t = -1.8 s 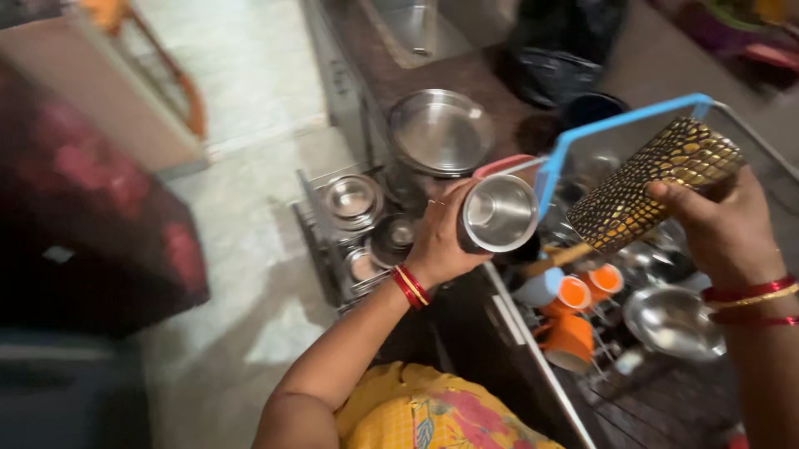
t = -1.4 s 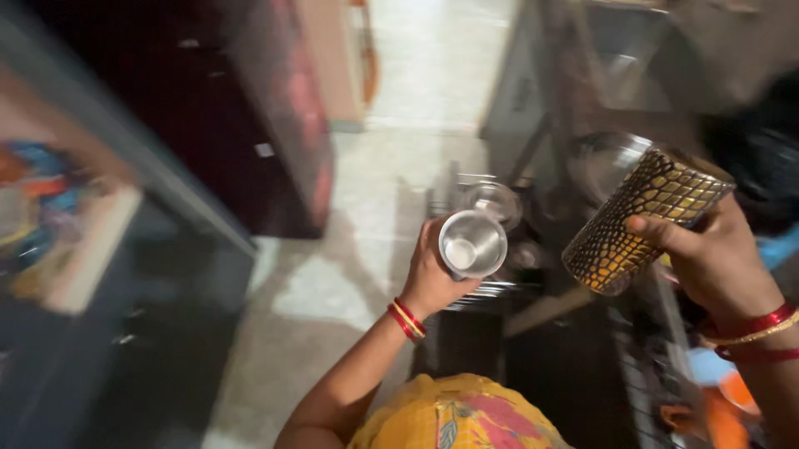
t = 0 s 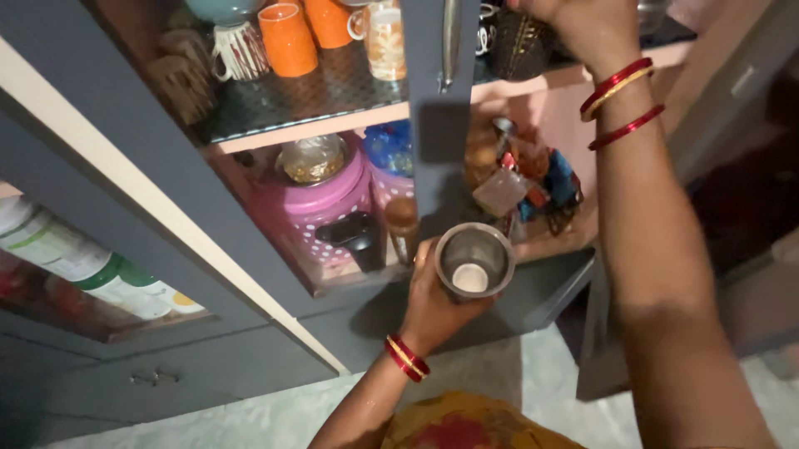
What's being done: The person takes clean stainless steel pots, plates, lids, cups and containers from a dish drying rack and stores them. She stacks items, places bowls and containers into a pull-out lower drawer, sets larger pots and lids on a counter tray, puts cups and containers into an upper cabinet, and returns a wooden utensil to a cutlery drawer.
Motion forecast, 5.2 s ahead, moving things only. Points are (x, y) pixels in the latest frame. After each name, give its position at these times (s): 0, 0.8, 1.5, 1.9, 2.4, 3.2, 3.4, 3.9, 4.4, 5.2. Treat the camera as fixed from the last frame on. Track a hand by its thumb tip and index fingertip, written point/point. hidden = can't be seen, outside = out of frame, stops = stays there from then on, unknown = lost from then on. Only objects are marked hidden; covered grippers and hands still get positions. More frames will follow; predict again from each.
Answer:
steel cup with dark exterior: (474, 262) (470, 227) (532, 166) hidden hidden hidden hidden hidden hidden hidden
left hand: (492, 294)/(464, 238) (486, 259)/(459, 207) (559, 211)/(529, 167) (539, 220)/(525, 177) (521, 240)/(518, 213) outside outside outside outside outside
right hand: (525, 2)/outside outside (594, 170)/(554, 172) unknown

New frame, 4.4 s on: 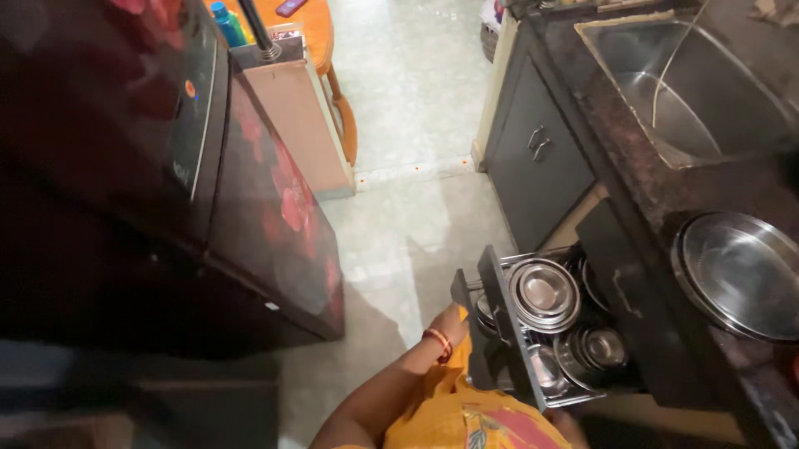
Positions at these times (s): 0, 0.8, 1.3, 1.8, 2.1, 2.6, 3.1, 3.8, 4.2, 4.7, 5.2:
long-handled wooden masher: hidden hidden outside outside outside outside outside (772, 319) (705, 280) (656, 359) (601, 389)
gray cutlery drawer: (633, 299) (633, 299) (633, 299) (633, 299) (633, 299) (633, 299) (633, 299) (633, 299) (625, 292) (605, 309) (577, 309)
left hand: (469, 322)/(460, 309) (626, 291)/(630, 273) outside outside outside outside outside (607, 325)/(613, 322) (603, 307)/(609, 303) (558, 316)/(554, 313) (504, 324)/(503, 310)
right hand: (528, 408)/(537, 406) (721, 412)/(731, 409) outside outside outside outside outside (759, 410)/(761, 400) (678, 364)/(685, 359) (634, 413)/(625, 416) (569, 404)/(570, 406)

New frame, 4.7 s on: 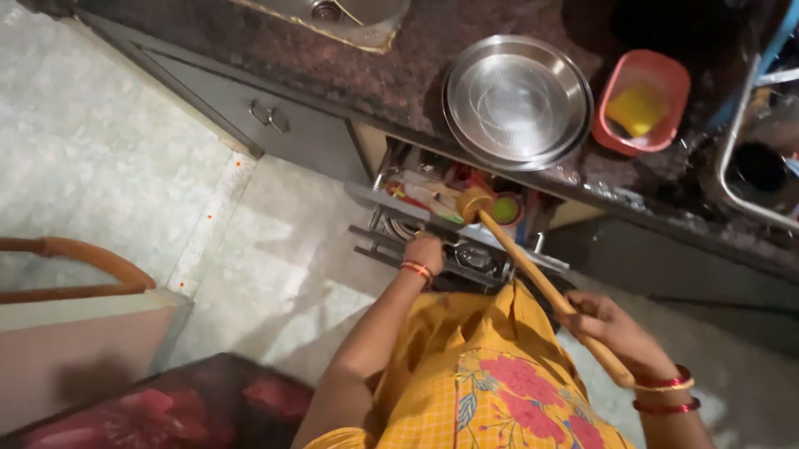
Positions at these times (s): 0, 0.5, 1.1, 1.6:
long-handled wooden masher: (539, 281) (520, 288) (518, 269) (516, 257)
gray cutlery drawer: (459, 206) (447, 247) (447, 252) (445, 259)
left hand: (439, 247)/(435, 246) (419, 320)/(406, 310) (412, 325)/(397, 319) (401, 314)/(394, 318)
right hand: (562, 321)/(557, 319) (513, 316)/(514, 310) (497, 303)/(511, 298) (487, 297)/(502, 301)

